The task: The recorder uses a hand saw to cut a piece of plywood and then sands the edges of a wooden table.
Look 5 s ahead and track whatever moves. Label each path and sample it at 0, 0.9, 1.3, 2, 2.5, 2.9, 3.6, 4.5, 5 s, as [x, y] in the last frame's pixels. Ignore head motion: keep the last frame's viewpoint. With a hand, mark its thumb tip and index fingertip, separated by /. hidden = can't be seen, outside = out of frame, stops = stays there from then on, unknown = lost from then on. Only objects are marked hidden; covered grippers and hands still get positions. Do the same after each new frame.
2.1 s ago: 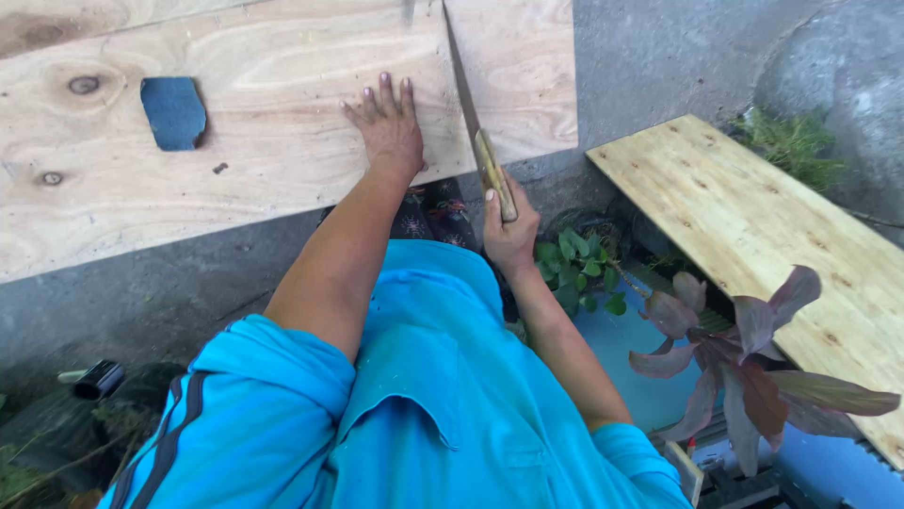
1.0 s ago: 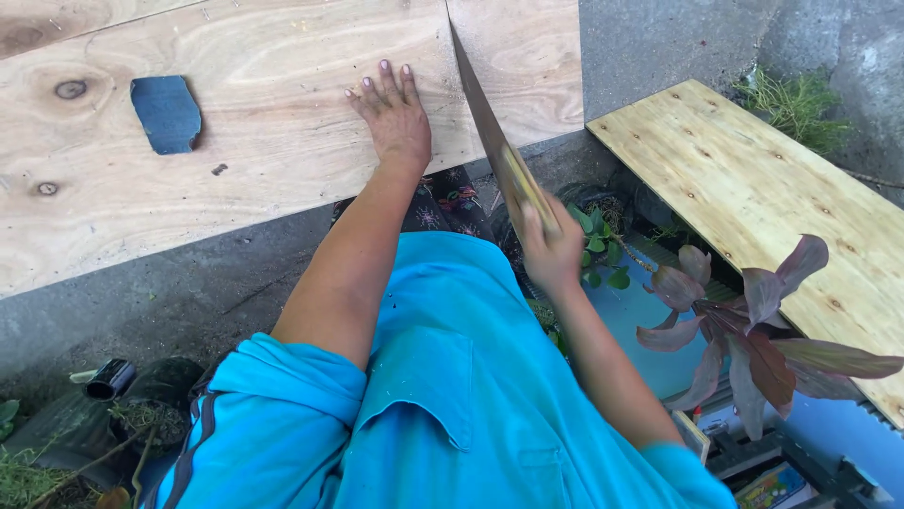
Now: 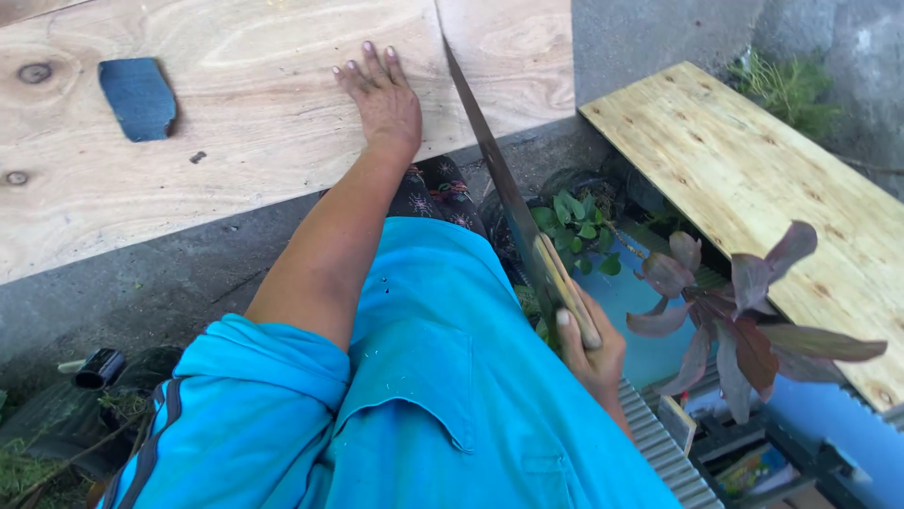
hand saw with wooden handle: [518, 209] [478, 114] [517, 188] [483, 128] [509, 185] [494, 144] [509, 176] [476, 102] [481, 111]
left hand: [395, 102]/[386, 48] [400, 101]/[388, 47] [401, 106]/[389, 47] [399, 112]/[388, 51] [394, 109]/[389, 48] [397, 108]/[386, 45] [401, 100]/[390, 43] [399, 119]/[387, 46] [402, 100]/[390, 46]
right hand: [564, 310]/[571, 279] [503, 180]/[509, 157] [563, 288]/[570, 260] [518, 195]/[525, 175] [552, 275]/[559, 247] [523, 216]/[530, 191] [546, 265]/[553, 235] [495, 149]/[499, 132] [503, 164]/[504, 142]

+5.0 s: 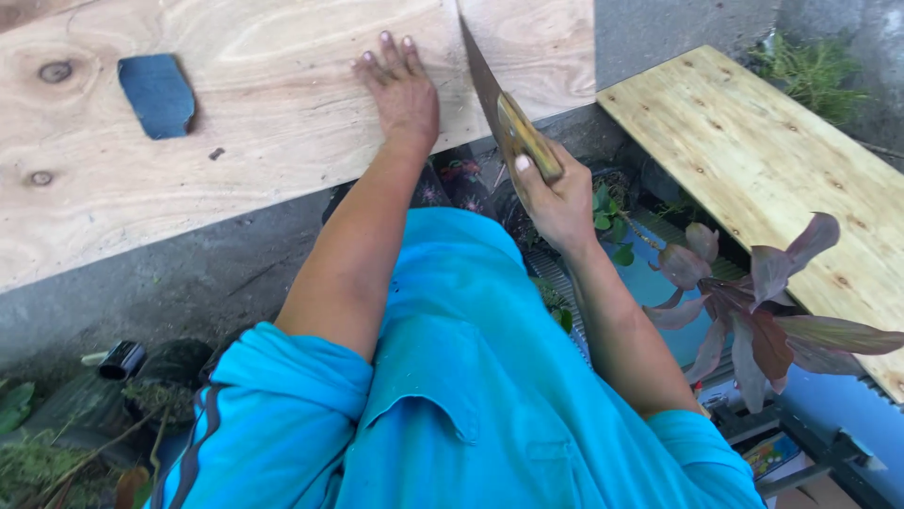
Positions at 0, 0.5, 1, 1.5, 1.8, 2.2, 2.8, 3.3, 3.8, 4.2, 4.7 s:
hand saw with wooden handle: [497, 106] [556, 202] [623, 46] outside outside outside outside [523, 97] [506, 48] [485, 48] [450, 100]
large plywood sheet with marked lines: [275, 99] [275, 99] [275, 99] [275, 99] [275, 99] [275, 99] [275, 99] [275, 99] [275, 99] [275, 99] outside
left hand: [414, 92]/[402, 37] [413, 119]/[399, 37] [427, 132]/[398, 70] [496, 130]/[450, 89] [515, 114]/[454, 88] [543, 86]/[469, 96] [539, 80]/[478, 130] [521, 88]/[508, 106] [479, 103]/[476, 113] [480, 37]/[478, 136] [469, 81]/[465, 89]
right hand: [519, 161]/[520, 138] [623, 335]/[638, 288] [745, 198]/[752, 142] outside outside outside outside outside outside outside outside

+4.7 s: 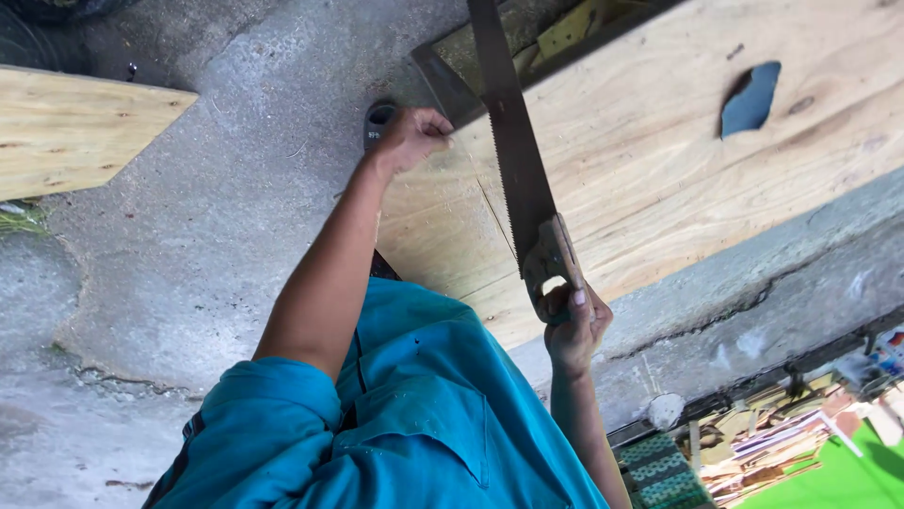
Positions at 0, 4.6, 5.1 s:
hand saw with wooden handle: [523, 170] [537, 269] [525, 263]
large plywood sheet with marked lines: [657, 163] [624, 229] [624, 229]
right hand: [582, 290]/[553, 292] [573, 339]/[572, 308] [553, 315]/[553, 286]

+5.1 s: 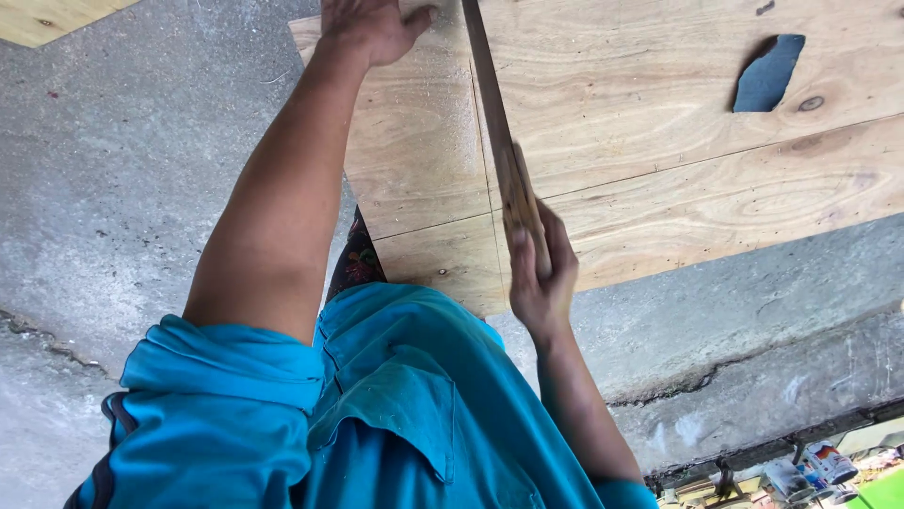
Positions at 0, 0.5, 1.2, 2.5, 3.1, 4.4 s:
hand saw with wooden handle: [503, 148] [490, 72] [482, 61] [475, 73] [480, 134] [494, 177]
left hand: [438, 14]/outside [425, 15]/[401, 35] [418, 22]/[421, 17] [415, 30]/[410, 14] [407, 29]/outside [411, 49]/outside
right hand: [523, 226]/[529, 195] [501, 129]/[502, 114] [494, 92]/[490, 98] [486, 128]/[488, 123] [497, 204]/[504, 188] [522, 273]/[523, 258]

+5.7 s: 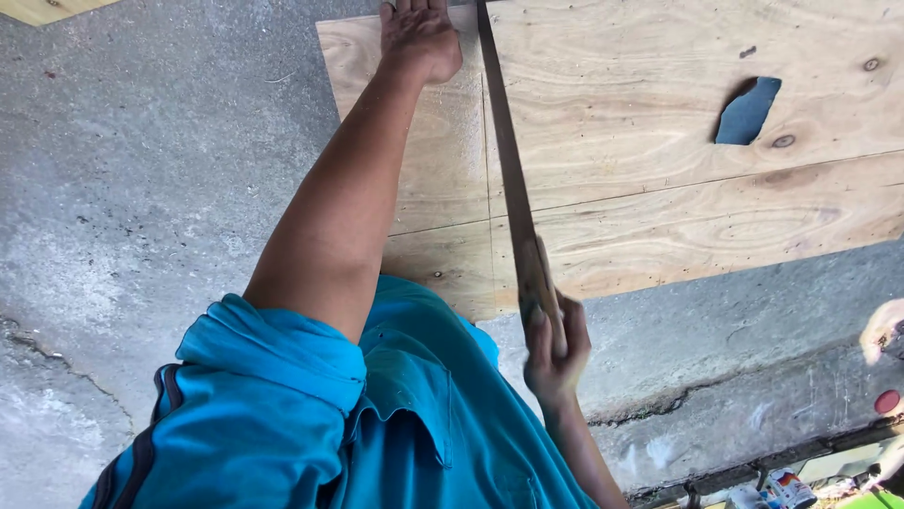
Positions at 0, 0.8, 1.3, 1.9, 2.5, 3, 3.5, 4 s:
hand saw with wooden handle: [516, 195] [501, 146] [517, 211] [511, 175] [523, 165] [506, 72] [505, 169] [513, 205]
right hand: [542, 312]/[548, 293] [517, 229]/[523, 213] [536, 316]/[538, 300] [531, 273]/[535, 258] [543, 264]/[546, 253] [525, 95]/[526, 117] [531, 267]/[536, 264] [540, 327]/[543, 312]

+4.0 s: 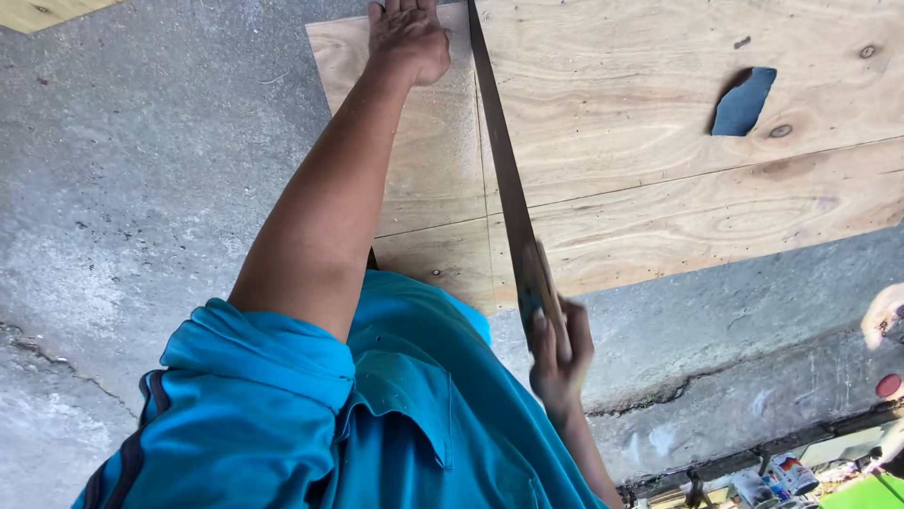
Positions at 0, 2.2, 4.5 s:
hand saw with wooden handle: [514, 198] [516, 218] [456, 153]
left hand: [437, 49]/outside [430, 43]/[428, 24] [436, 30]/outside
right hand: [544, 320]/[546, 305] [552, 343]/[558, 324] [469, 264]/[482, 245]

